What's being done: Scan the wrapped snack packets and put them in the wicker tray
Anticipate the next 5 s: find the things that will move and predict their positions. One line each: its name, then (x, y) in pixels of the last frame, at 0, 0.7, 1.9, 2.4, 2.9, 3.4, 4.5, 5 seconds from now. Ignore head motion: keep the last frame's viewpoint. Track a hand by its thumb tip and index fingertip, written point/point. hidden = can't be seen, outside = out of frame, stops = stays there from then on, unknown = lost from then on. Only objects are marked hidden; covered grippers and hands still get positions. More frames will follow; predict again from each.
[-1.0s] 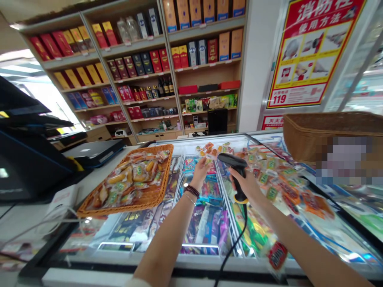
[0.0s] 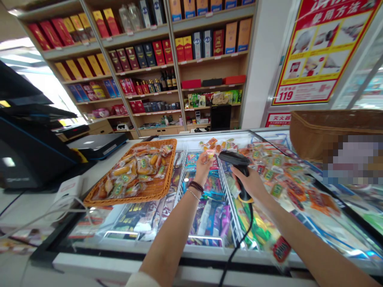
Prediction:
black handheld barcode scanner: (238, 166) (238, 167) (186, 151) (245, 154) (246, 159) (239, 165) (234, 164) (196, 149)
orange snack packet: hidden hidden hidden hidden (216, 148) (208, 152) (204, 151) (165, 149)
right hand: (228, 167)/(236, 177) (229, 168)/(238, 178) (180, 149)/(184, 154) (235, 151)/(239, 156) (237, 157)/(241, 164) (230, 163)/(237, 172) (226, 168)/(234, 175) (189, 149)/(192, 154)

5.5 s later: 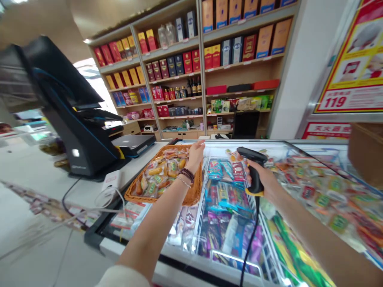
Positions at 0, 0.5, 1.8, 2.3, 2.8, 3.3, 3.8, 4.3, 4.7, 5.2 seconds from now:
black handheld barcode scanner: (253, 163) (289, 180) (273, 182) (273, 182) (273, 182) (273, 181) (248, 162) (250, 162) (282, 177) (275, 178)
orange snack packet: hidden (242, 154) (233, 160) (233, 159) (233, 160) (234, 159) (212, 150) hidden hidden hidden
small clear packet with pale snack: hidden hidden hidden hidden hidden hidden hidden hidden (233, 153) (239, 163)
left hand: (206, 146)/(207, 142) (246, 162)/(249, 159) (235, 160)/(233, 160) (235, 160)/(234, 159) (235, 161)/(234, 159) (236, 160)/(234, 159) (217, 150)/(215, 154) (214, 158)/(213, 153) (243, 160)/(240, 154) (243, 165)/(240, 162)
right hand: (244, 161)/(247, 165) (279, 177)/(281, 182) (265, 186)/(273, 197) (265, 187)/(275, 198) (265, 187)/(275, 198) (265, 187)/(275, 198) (240, 161)/(243, 167) (240, 159)/(243, 165) (273, 173)/(274, 178) (265, 174)/(269, 181)

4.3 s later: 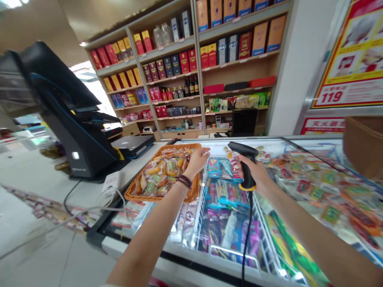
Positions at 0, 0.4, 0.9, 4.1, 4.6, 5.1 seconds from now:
black handheld barcode scanner: (245, 158) (277, 172) (270, 173) (282, 173) (279, 175) (278, 177)
small clear packet with pale snack: hidden (231, 150) (236, 160) hidden hidden hidden
orange snack packet with red label: (240, 149) (240, 149) (240, 149) (241, 151) (242, 156) (243, 162)
left hand: (211, 155)/(210, 151) (240, 156)/(237, 151) (240, 162)/(238, 159) (240, 155)/(241, 153) unknown
right hand: (236, 156)/(239, 161) (269, 168)/(270, 173) (261, 170)/(265, 176) (272, 169)/(277, 179) (269, 171)/(276, 182) (267, 173)/(274, 185)

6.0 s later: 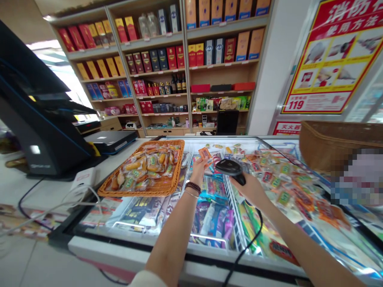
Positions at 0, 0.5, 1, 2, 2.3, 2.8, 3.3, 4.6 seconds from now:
black handheld barcode scanner: (232, 170) (236, 167) (203, 156) (244, 164) (243, 164) (243, 165) (234, 166) (234, 164)
orange snack packet with red label: (205, 155) (206, 154) (161, 155) (163, 169) stops
small clear packet with green label: hidden hidden hidden (205, 145) (212, 149) (214, 157) (208, 155) (200, 155)
left hand: (209, 157)/(209, 157) (210, 152)/(210, 156) (166, 156)/(166, 156) (209, 144)/(206, 143) (214, 152)/(214, 148) (220, 160)/(214, 159) (212, 157)/(206, 158) (205, 152)/(198, 157)
right hand: (229, 177)/(234, 183) (227, 169)/(235, 178) (195, 156)/(201, 163) (238, 160)/(239, 166) (237, 161)/(237, 166) (233, 163)/(241, 171) (231, 171)/(236, 179) (231, 171)/(238, 178)

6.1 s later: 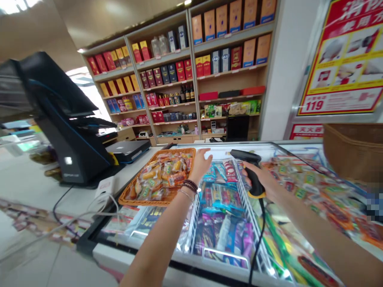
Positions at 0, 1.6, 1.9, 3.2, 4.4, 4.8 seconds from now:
black handheld barcode scanner: hidden (260, 180) (262, 179) (250, 180) stops
small clear packet with yellow-green snack: hidden (229, 168) (235, 175) (217, 168) stops
left hand: (212, 157)/(211, 151) (230, 165)/(229, 167) (238, 174)/(233, 179) (221, 162)/(219, 165) stops

